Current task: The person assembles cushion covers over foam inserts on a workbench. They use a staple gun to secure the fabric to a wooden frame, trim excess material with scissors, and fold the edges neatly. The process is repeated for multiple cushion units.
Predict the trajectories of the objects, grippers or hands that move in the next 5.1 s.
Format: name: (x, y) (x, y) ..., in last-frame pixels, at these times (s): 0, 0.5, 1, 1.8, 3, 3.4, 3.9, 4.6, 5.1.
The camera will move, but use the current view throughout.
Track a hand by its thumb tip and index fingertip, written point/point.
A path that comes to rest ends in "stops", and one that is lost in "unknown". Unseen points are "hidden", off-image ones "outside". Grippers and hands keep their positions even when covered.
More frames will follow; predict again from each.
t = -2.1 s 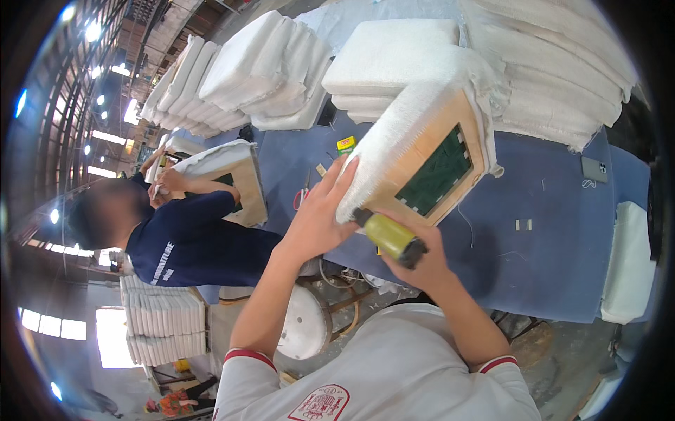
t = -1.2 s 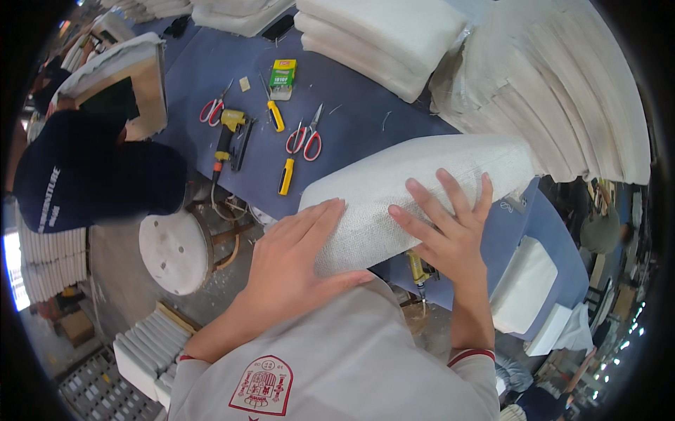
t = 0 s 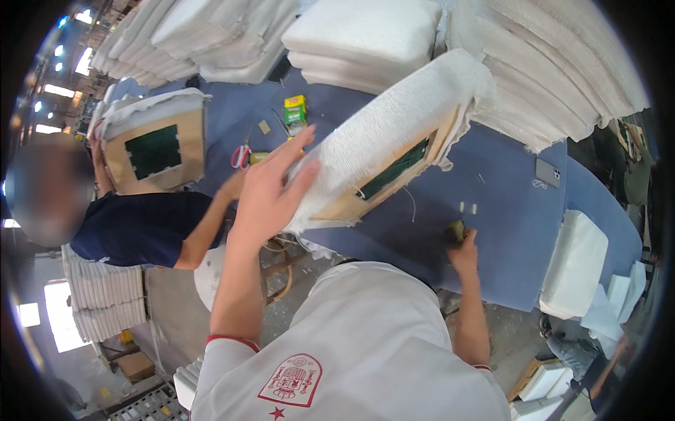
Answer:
white upholstered seat cushion with wooden base: (388, 147) (373, 123) (376, 121) (364, 130) (408, 197) (364, 215) (344, 200) (418, 156) (409, 171)
yellow pneumatic staple gun: (456, 234) (369, 197) (358, 202) (434, 227) (476, 268) stops
left hand: (317, 166)/(309, 134) (310, 168)/(328, 110) (307, 173)/(340, 119) (295, 197)/(282, 135) (297, 240)/(310, 228) (341, 277)/(298, 199) (296, 268)/(256, 207) (354, 242)/(339, 208) (347, 220)/(322, 175)
right hand: (453, 247)/(462, 229) (355, 208)/(362, 150) (350, 215)/(354, 160) (434, 238)/(441, 210) (508, 158)/(509, 127) (442, 215)/(469, 162) (414, 181)/(415, 164) (426, 174)/(426, 113) (486, 188)/(511, 156)

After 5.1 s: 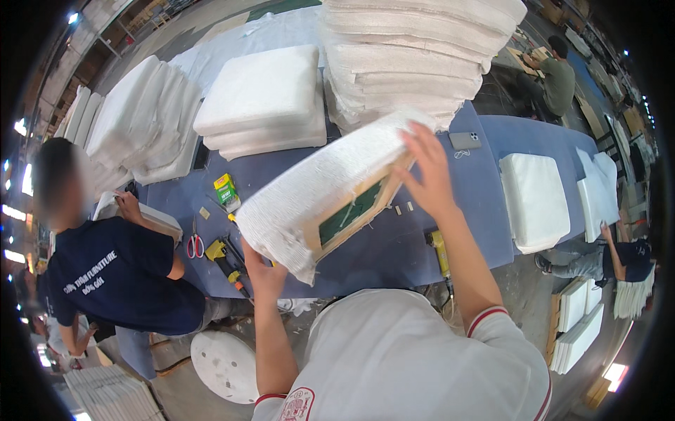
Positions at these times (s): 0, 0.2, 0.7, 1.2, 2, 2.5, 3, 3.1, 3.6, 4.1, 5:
white upholstered seat cushion with wooden base: (332, 195) (355, 201) (368, 182) (428, 247) (372, 225) stops
yellow pneumatic staple gun: (439, 250) (440, 243) (464, 236) stops
left hand: (295, 253)/(262, 225) (315, 261)/(283, 227) (340, 237)/(302, 196) (340, 246)/(338, 243) (349, 255)/(338, 232) (355, 170)/(350, 156) (351, 164)/(345, 153) (338, 163)/(328, 154) (363, 195)/(355, 176) (358, 181)/(344, 164) (347, 184)/(344, 165)
right hand: (394, 175)/(401, 139) (432, 232)/(440, 211) (458, 254)/(455, 241) (521, 190)/(513, 171) (408, 222)/(415, 202) (362, 170)/(366, 158) (362, 159)/(366, 154) (371, 153)/(373, 148) (393, 195)/(396, 179) (396, 178)/(402, 163) (386, 170)/(389, 158)

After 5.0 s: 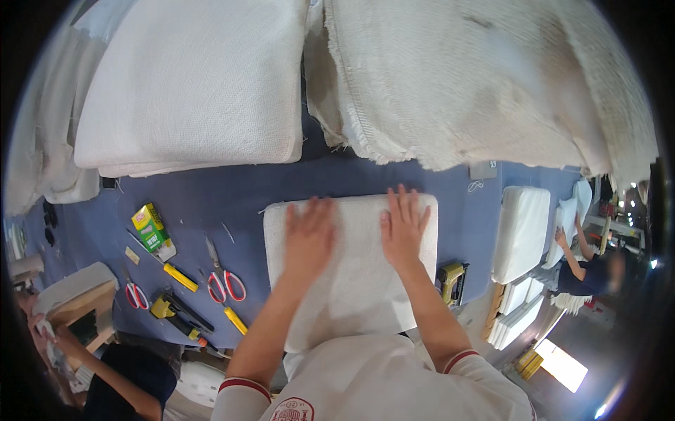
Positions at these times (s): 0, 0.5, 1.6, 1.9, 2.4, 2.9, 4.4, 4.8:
white upholstered seat cushion with wooden base: (351, 268) (351, 268) (358, 276) (325, 306) (524, 197) hidden (177, 31) (177, 31)
left hand: (329, 231)/(327, 202) (341, 242)/(331, 212) (306, 339)/(292, 305) outside/(260, 390) outside/(336, 406) (88, 400)/(48, 324) (516, 276)/(556, 245) unknown
right hand: (386, 212)/(392, 191) (374, 205)/(390, 181) (442, 287)/(429, 277) (429, 305)/(415, 290) (366, 310)/(342, 289) unknown

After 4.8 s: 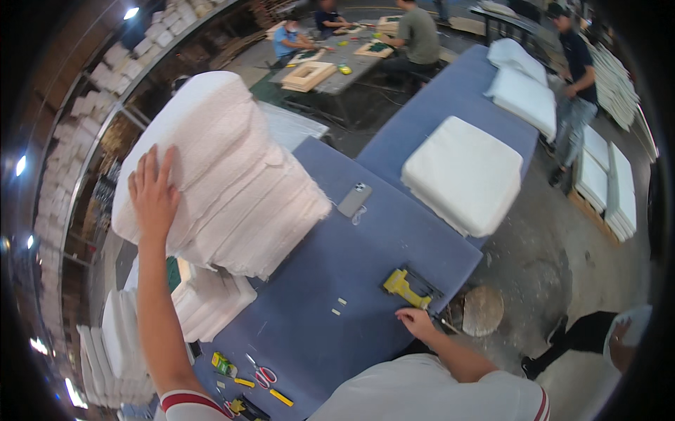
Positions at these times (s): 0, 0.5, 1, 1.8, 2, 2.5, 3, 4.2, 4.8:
white upholstered seat cushion with wooden base: (174, 135) (168, 126) (165, 137) outside (239, 404) (244, 385) (235, 381) (264, 358) (276, 341)
left hand: (167, 189)/(164, 149) (163, 193)/(145, 153) (169, 198)/(171, 147) outside outside/(201, 415) (252, 393)/(215, 372) (236, 389)/(213, 367) (202, 369)/(197, 354) (184, 327)/(186, 321)
right hand: (400, 318)/(397, 314) (399, 322)/(395, 318) (399, 319)/(394, 317) (316, 324)/(300, 255) (299, 380)/(259, 322) (261, 384)/(217, 373) (237, 368)/(206, 354) (205, 351)/(209, 345) (199, 352)/(188, 340)

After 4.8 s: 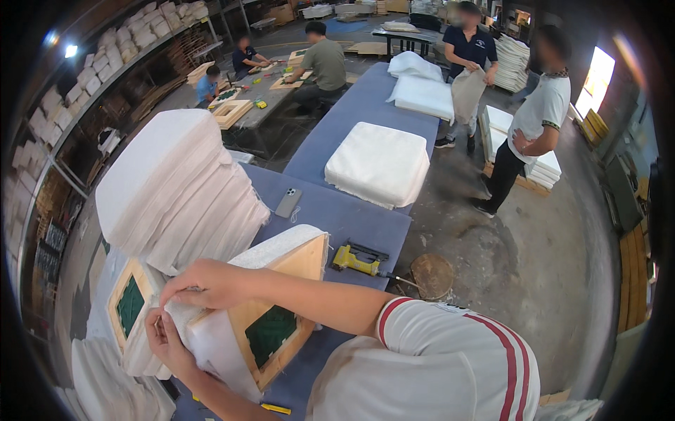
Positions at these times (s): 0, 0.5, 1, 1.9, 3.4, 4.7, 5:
white upholstered seat cushion with wooden base: (253, 310) (233, 328) (209, 347) (229, 326) (229, 333) (218, 342) (218, 336)
wad of white batting: hidden (204, 367) (261, 365) (298, 355) (226, 381) (242, 377) (249, 375)
left hand: (161, 316)/(161, 312) (212, 362)/(178, 361) (262, 369)/(251, 359) (299, 359)/(297, 348) (244, 373)/(231, 379) (256, 389)/(240, 384) (256, 374)/(233, 374)
right hand: (185, 314)/(171, 307) (218, 361)/(168, 346) (210, 338)/(168, 317) (233, 283)/(200, 241) (222, 277)/(189, 248) (224, 306)/(186, 276) (221, 299)/(186, 266)

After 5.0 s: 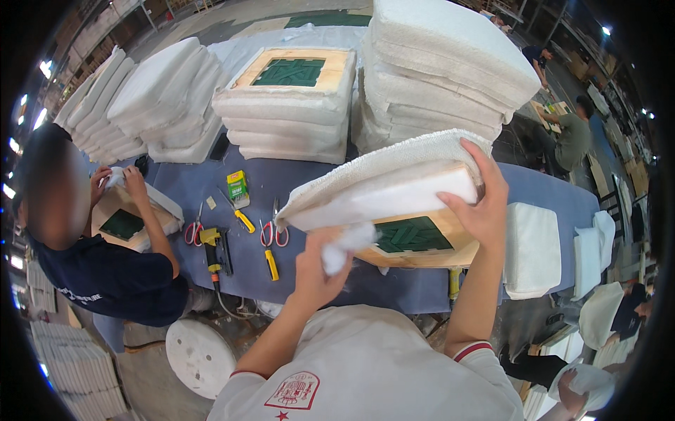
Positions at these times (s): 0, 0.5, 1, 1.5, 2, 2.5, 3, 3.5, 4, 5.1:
white upholstered seat cushion with wooden base: (392, 205) (393, 200) (409, 205) (387, 223) (383, 215) (339, 226) (338, 223) (366, 216) (414, 223) (395, 264)
wad of white batting: (344, 248) (373, 266) (405, 283) (438, 309) (317, 302) (309, 355) (280, 315) hidden hidden hidden
left hand: (347, 254)/(337, 232) (368, 271)/(376, 256) (396, 275)/(410, 259) (420, 302)/(432, 284) (311, 307)/(311, 302) (301, 348)/(299, 347) (284, 319)/(281, 317) (287, 284)/(287, 274) (320, 242)/(315, 223) (328, 284)/(307, 252)
right hand: (440, 194)/(461, 143) (426, 197)/(447, 144) (427, 201)/(447, 150) (439, 193)/(461, 143) (448, 162)/(457, 122) (357, 163)/(355, 114) (369, 179)/(369, 122) (435, 224)/(491, 148) (506, 230)/(513, 179) (535, 264)/(533, 234)

